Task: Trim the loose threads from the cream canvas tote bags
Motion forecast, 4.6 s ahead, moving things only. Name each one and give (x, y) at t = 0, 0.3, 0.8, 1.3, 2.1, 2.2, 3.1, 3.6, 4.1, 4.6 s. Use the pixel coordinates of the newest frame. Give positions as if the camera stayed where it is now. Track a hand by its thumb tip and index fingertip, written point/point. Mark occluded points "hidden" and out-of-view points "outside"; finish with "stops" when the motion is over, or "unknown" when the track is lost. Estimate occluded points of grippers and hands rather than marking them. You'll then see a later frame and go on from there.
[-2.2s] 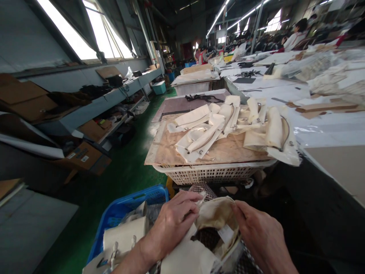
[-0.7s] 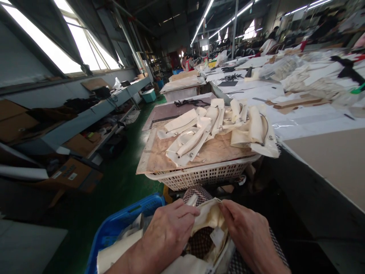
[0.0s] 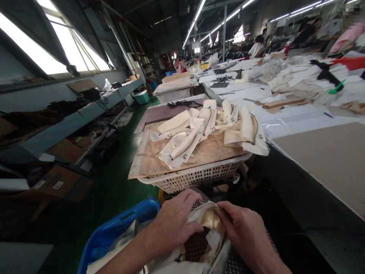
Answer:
cream handbag with lining: (197, 246) (204, 247) (207, 242) (206, 242) (211, 245) (207, 244) (210, 246) (212, 248) (199, 251) (198, 245)
left hand: (201, 222)/(202, 207) (195, 219)/(195, 221) (195, 216)/(197, 220) (195, 219)/(197, 220) (196, 220)/(198, 222) (197, 217)/(198, 221) (200, 218)/(200, 224) (201, 221)/(201, 225) (199, 220)/(198, 222) (193, 219)/(197, 216)
right hand: (218, 209)/(215, 214) (223, 217)/(223, 212) (226, 210)/(219, 209) (226, 211)/(220, 211) (225, 219)/(225, 207) (224, 215)/(222, 207) (227, 209)/(223, 213) (226, 212)/(224, 216) (226, 214)/(226, 221) (225, 218)/(214, 213)

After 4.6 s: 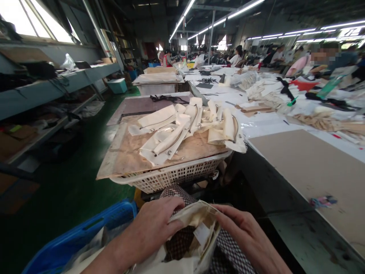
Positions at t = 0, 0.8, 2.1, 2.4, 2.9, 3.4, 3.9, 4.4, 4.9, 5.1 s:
cream handbag with lining: (185, 246) (194, 270) (199, 260) (201, 265) (201, 269) (190, 262) (192, 256) (192, 252) (193, 253) (187, 248)
left hand: (179, 218)/(183, 215) (210, 227)/(207, 232) (206, 226)/(204, 243) (207, 217)/(205, 241) (196, 228)/(198, 240) (198, 227)/(202, 241) (200, 222)/(204, 235) (196, 209)/(202, 212) (191, 214)/(193, 216) (190, 213)/(196, 210)
right hand: (214, 213)/(202, 209) (219, 219)/(205, 209) (218, 222)/(205, 206) (215, 235)/(202, 216) (215, 230)/(201, 218) (212, 220)/(204, 223) (214, 218)/(205, 219) (213, 218)/(204, 217) (209, 221)/(206, 208) (207, 206)/(205, 208)

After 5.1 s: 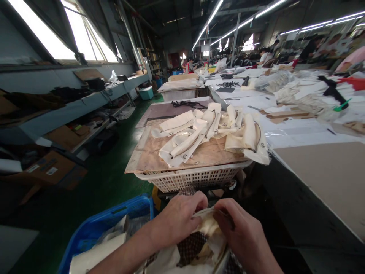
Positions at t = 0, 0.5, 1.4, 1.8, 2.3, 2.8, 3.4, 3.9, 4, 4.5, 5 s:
cream handbag with lining: (194, 250) (182, 247) (179, 253) (181, 256) (193, 256) (189, 259) (188, 262) (186, 263) (185, 264) (182, 261) (186, 254)
left hand: (199, 216)/(206, 215) (178, 231)/(184, 221) (179, 229)/(182, 227) (176, 227)/(178, 227) (180, 221)/(183, 223) (183, 226)/(181, 228) (182, 231)/(180, 233) (186, 236)/(182, 233) (187, 245)/(182, 236) (177, 237)/(183, 231) (177, 229)/(183, 230)
right hand: (218, 214)/(215, 215) (209, 210)/(203, 213) (202, 216)/(196, 219) (204, 219)/(198, 224) (212, 227)/(209, 238) (208, 226)/(211, 237) (207, 234)/(212, 240) (209, 233)/(209, 235) (208, 236)/(208, 235) (207, 230)/(205, 236) (207, 219)/(203, 223)

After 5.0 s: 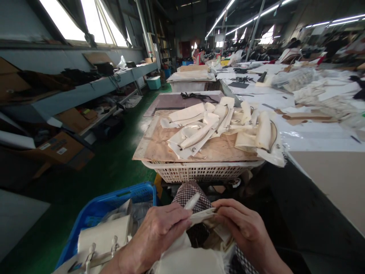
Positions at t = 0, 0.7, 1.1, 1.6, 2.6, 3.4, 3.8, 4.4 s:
cream handbag with lining: (197, 246) (189, 260) (194, 250) (198, 252) (195, 255) (196, 249) (196, 250) (201, 243)
left hand: (188, 220)/(193, 222) (204, 227)/(196, 223) (206, 215)/(197, 219) (209, 215)/(198, 220) (215, 219)/(199, 221) (215, 213)/(212, 210) (220, 216)/(212, 214) (228, 208)/(220, 215)
right hand: (219, 215)/(215, 218) (213, 214)/(212, 222) (219, 217)/(214, 222) (228, 218)/(219, 220) (224, 216)/(224, 226) (223, 216)/(235, 216) (224, 223)/(221, 213) (229, 213)/(219, 213)

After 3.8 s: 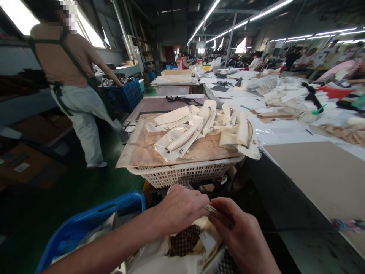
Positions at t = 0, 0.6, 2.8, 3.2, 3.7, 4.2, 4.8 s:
cream handbag with lining: (187, 248) (191, 240) (217, 202) (188, 222) (187, 213) (181, 211) (187, 239)
left hand: (208, 211)/(200, 211) (215, 202)/(208, 210) (213, 208)/(204, 209) (209, 193)/(207, 192) (212, 188)/(212, 189) (182, 165)/(184, 171) (155, 218)/(156, 221)
right hand: (212, 217)/(209, 208) (215, 206)/(207, 209) unknown

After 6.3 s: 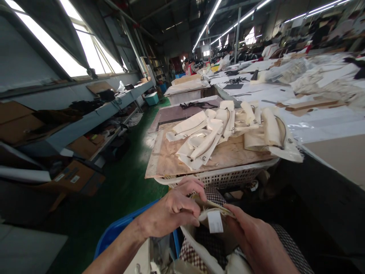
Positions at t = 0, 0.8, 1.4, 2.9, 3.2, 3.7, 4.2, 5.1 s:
cream handbag with lining: (212, 241) (223, 245) (222, 239) (225, 241) (224, 238) (224, 237) (223, 239) (213, 237)
left hand: (202, 225)/(198, 228) (214, 219)/(207, 215) (218, 205)/(217, 216) (224, 212)/(229, 222) (217, 202)/(218, 210) (217, 200)/(218, 206) (212, 203)/(210, 205) (198, 208)/(202, 211)
right hand: (231, 218)/(221, 209) (233, 216)/(226, 213) (235, 215)/(226, 202) (239, 213)/(234, 212) (235, 212)/(235, 215) (238, 211)/(234, 216) (233, 212)/(235, 211) (225, 218)/(220, 221)

